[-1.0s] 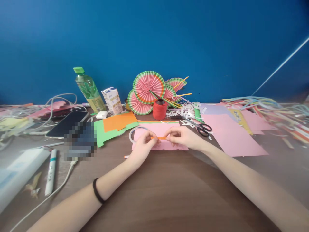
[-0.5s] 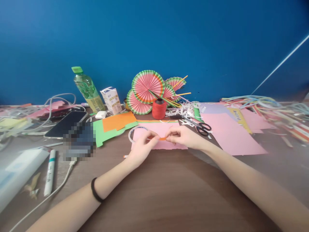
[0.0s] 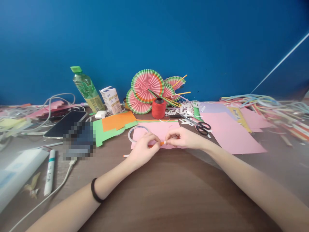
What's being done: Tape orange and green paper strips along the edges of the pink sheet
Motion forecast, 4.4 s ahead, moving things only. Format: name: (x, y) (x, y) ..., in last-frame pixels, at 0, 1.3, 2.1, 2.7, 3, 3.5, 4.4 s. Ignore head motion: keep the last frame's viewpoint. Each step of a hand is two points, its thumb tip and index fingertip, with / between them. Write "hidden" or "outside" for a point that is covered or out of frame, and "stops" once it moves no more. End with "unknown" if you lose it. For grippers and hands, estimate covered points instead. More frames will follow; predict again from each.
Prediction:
left hand: (158, 144)/(162, 146) (159, 141)/(163, 141) (159, 138)/(159, 141) (158, 145)/(160, 149) (157, 149)/(158, 153) (151, 146)/(147, 152) (142, 144)/(142, 144)
right hand: (167, 143)/(167, 147) (163, 139)/(160, 142) (192, 111)/(190, 114) (170, 131)/(166, 134) (169, 147)/(170, 149) (169, 146)/(171, 147) (170, 147)/(171, 143)

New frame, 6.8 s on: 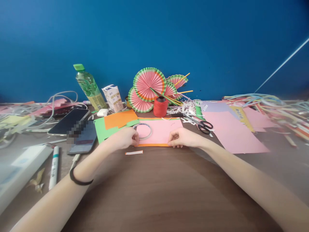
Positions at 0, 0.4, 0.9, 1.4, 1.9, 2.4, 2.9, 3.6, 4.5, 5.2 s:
short orange paper strip: (134, 153) (134, 153) (134, 153) (134, 153) (134, 153) (134, 153) (134, 153) (146, 150) (160, 146) (154, 145)
left hand: (136, 144)/(137, 146) (137, 144)/(137, 146) (137, 145)/(136, 145) (136, 144)/(136, 145) (136, 145)/(136, 145) (137, 145)/(134, 144) (133, 144)/(132, 145) (149, 144)/(150, 142) (160, 145)/(158, 142) (158, 144)/(160, 148)
right hand: (169, 146)/(170, 146) (169, 146)/(170, 145) (169, 145)/(170, 143) (170, 145)/(170, 143) (169, 145)/(170, 143) (173, 145)/(176, 142) (174, 145)/(178, 143) (169, 137)/(168, 139) (164, 149)/(163, 151) (164, 146)/(162, 151)

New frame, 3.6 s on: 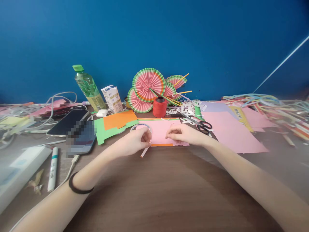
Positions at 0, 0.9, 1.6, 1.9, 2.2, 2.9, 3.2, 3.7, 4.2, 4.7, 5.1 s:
short orange paper strip: (145, 150) (159, 147) (153, 146) (155, 147) (155, 147) (165, 125) (164, 117) (162, 123) (191, 110) (159, 134) (160, 136)
short white tape backing strip: hidden hidden hidden hidden hidden (151, 130) (148, 133) (161, 132) hidden hidden hidden
left hand: (149, 145)/(149, 142) (159, 146)/(157, 143) (157, 145)/(159, 148) (156, 145)/(159, 148) (156, 146)/(159, 149) (145, 132)/(145, 135) (146, 133)/(147, 136) (150, 132)/(153, 136) (148, 132)/(152, 135) (152, 127)/(154, 139) (155, 135)/(153, 140)
right hand: (168, 137)/(167, 140) (163, 150)/(162, 152) (163, 147)/(161, 151) (163, 148)/(162, 150) (163, 148)/(163, 151) (171, 127)/(170, 130) (173, 122)/(171, 125) (171, 125)/(170, 128) (194, 113)/(192, 114) (170, 135)/(167, 139) (172, 137)/(167, 140)

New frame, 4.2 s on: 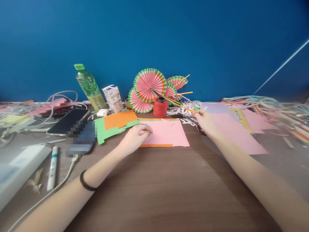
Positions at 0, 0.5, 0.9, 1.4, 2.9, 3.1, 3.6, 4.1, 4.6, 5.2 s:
short orange paper strip: (192, 111) (160, 134) (161, 137) (164, 141) (180, 143) (178, 140) (162, 137) (166, 147) (172, 134) (174, 142)
left hand: (149, 133)/(152, 135) (153, 127)/(154, 139) (156, 135)/(153, 140) (159, 140)/(158, 144) (167, 154)/(172, 143) (163, 147)/(168, 145) (163, 139)/(162, 142) (163, 144)/(163, 148) (168, 155)/(167, 138) (167, 155)/(163, 138)
right hand: (195, 114)/(192, 115) (171, 136)/(168, 139) (173, 137)/(168, 141) (169, 141)/(172, 144) (183, 142)/(189, 143) (182, 137)/(185, 142) (174, 144)/(164, 144) (169, 141)/(172, 143) (176, 130)/(179, 132) (175, 137)/(177, 139)

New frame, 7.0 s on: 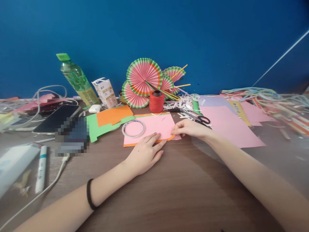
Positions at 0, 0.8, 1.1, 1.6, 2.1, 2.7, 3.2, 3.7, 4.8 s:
right hand: (172, 134)/(174, 137) (175, 138)/(180, 138) (175, 138)/(181, 137) (178, 137)/(182, 138) (178, 138)/(184, 137) (178, 137)/(181, 138) (178, 137)/(181, 139) (178, 138)/(181, 138) (184, 135)/(190, 136)

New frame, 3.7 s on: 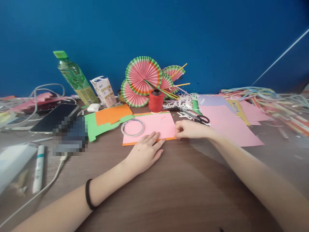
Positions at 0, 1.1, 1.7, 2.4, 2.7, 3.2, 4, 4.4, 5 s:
thin white tape roll: (133, 127) (133, 127) (133, 127) (133, 127) (133, 127) (133, 127) (135, 117) (147, 120) (184, 108)
green paper sheet: (99, 128) (99, 128) (99, 128) (99, 128) (99, 128) (99, 128) (99, 128) (99, 128) (97, 121)
right hand: (178, 137)/(180, 137) (183, 135)/(190, 136) (175, 138)/(188, 135) (176, 137)/(188, 134) (176, 137)/(189, 134) (177, 138)/(188, 135) (178, 135)/(188, 134) (172, 125)/(168, 116) (186, 115)/(190, 118)

